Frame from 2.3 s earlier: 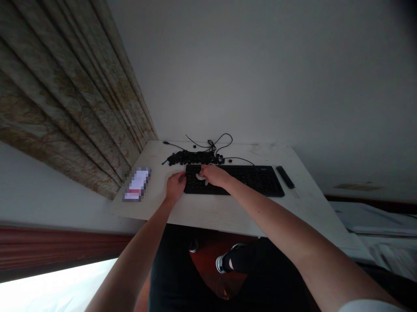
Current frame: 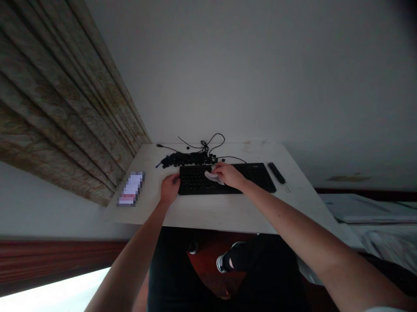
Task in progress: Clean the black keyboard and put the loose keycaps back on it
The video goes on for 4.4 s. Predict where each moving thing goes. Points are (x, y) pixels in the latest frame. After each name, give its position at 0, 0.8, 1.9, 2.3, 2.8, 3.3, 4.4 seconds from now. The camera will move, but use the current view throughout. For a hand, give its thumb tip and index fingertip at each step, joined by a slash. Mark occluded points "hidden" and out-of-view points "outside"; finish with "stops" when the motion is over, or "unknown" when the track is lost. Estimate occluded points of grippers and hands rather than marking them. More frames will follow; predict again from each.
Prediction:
crumpled white cleaning wipe: (212, 176) (196, 171) (200, 175) (203, 175) (219, 177) (208, 176) (226, 176)
right hand: (218, 173)/(212, 178) (199, 175)/(195, 176) (208, 178)/(201, 181) (210, 176)/(203, 180) (223, 177)/(217, 181) (213, 178)/(209, 182) (231, 177)/(221, 178)

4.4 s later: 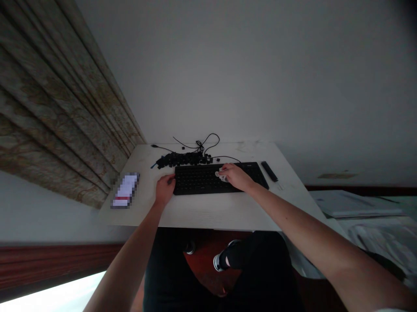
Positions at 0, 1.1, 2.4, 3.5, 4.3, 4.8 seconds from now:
crumpled white cleaning wipe: (221, 175) (222, 176) (235, 174) (262, 172) (259, 175) (259, 177)
right hand: (226, 176)/(216, 177) (229, 176)/(219, 178) (242, 176)/(232, 176) (269, 174)/(258, 172) (265, 176)/(256, 174) (265, 178)/(257, 176)

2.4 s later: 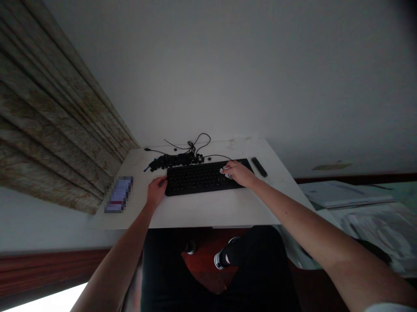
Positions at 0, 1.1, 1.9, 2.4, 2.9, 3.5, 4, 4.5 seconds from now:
crumpled white cleaning wipe: (225, 172) (251, 168) (248, 172) (248, 173) (252, 181) (247, 181) (246, 181) (239, 173)
right hand: (232, 173)/(222, 175) (258, 170)/(247, 169) (254, 172)/(245, 171) (253, 173)/(246, 172) (257, 180)/(248, 180) (253, 179)/(245, 180) (252, 184)/(244, 183) (241, 176)/(234, 174)

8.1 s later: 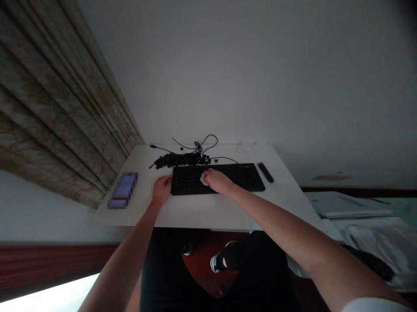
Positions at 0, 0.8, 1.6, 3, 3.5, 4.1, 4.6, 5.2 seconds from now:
crumpled white cleaning wipe: (203, 179) (172, 181) (204, 178) (200, 178) (172, 181) (197, 180) (220, 178) (247, 177)
right hand: (207, 181)/(208, 186) (175, 181)/(172, 183) (209, 179)/(209, 185) (203, 179)/(203, 184) (176, 182)/(174, 186) (203, 180)/(203, 186) (224, 179)/(226, 186) (251, 178)/(251, 185)

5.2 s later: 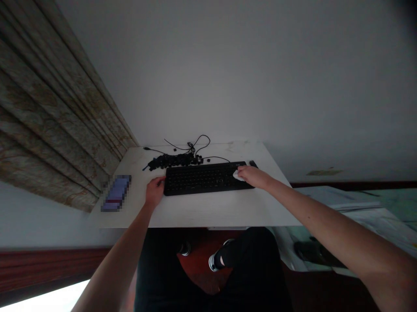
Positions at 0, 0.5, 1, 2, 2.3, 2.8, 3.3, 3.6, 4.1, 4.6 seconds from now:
crumpled white cleaning wipe: (237, 175) (252, 174) (201, 172) (184, 182) (179, 185) (166, 188) (165, 186) (171, 185) (193, 183) (164, 186)
right hand: (241, 176)/(242, 183) (256, 175)/(256, 182) (205, 172)/(199, 174) unknown

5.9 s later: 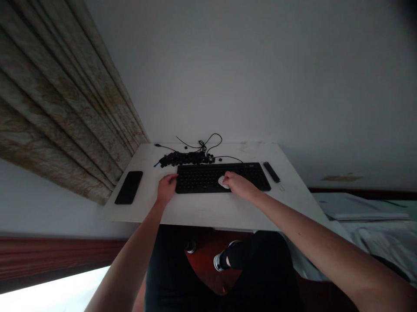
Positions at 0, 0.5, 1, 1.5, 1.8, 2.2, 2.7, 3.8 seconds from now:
crumpled white cleaning wipe: (222, 181) (192, 182) (220, 182) (197, 182) (215, 181) (235, 180) (214, 181) (216, 182)
right hand: (229, 185)/(226, 191) (199, 184)/(193, 187) (227, 185)/(222, 190) (203, 186)/(199, 191) (221, 186)/(217, 191) (241, 183)/(235, 187) (214, 183)/(213, 186) (219, 184)/(218, 189)

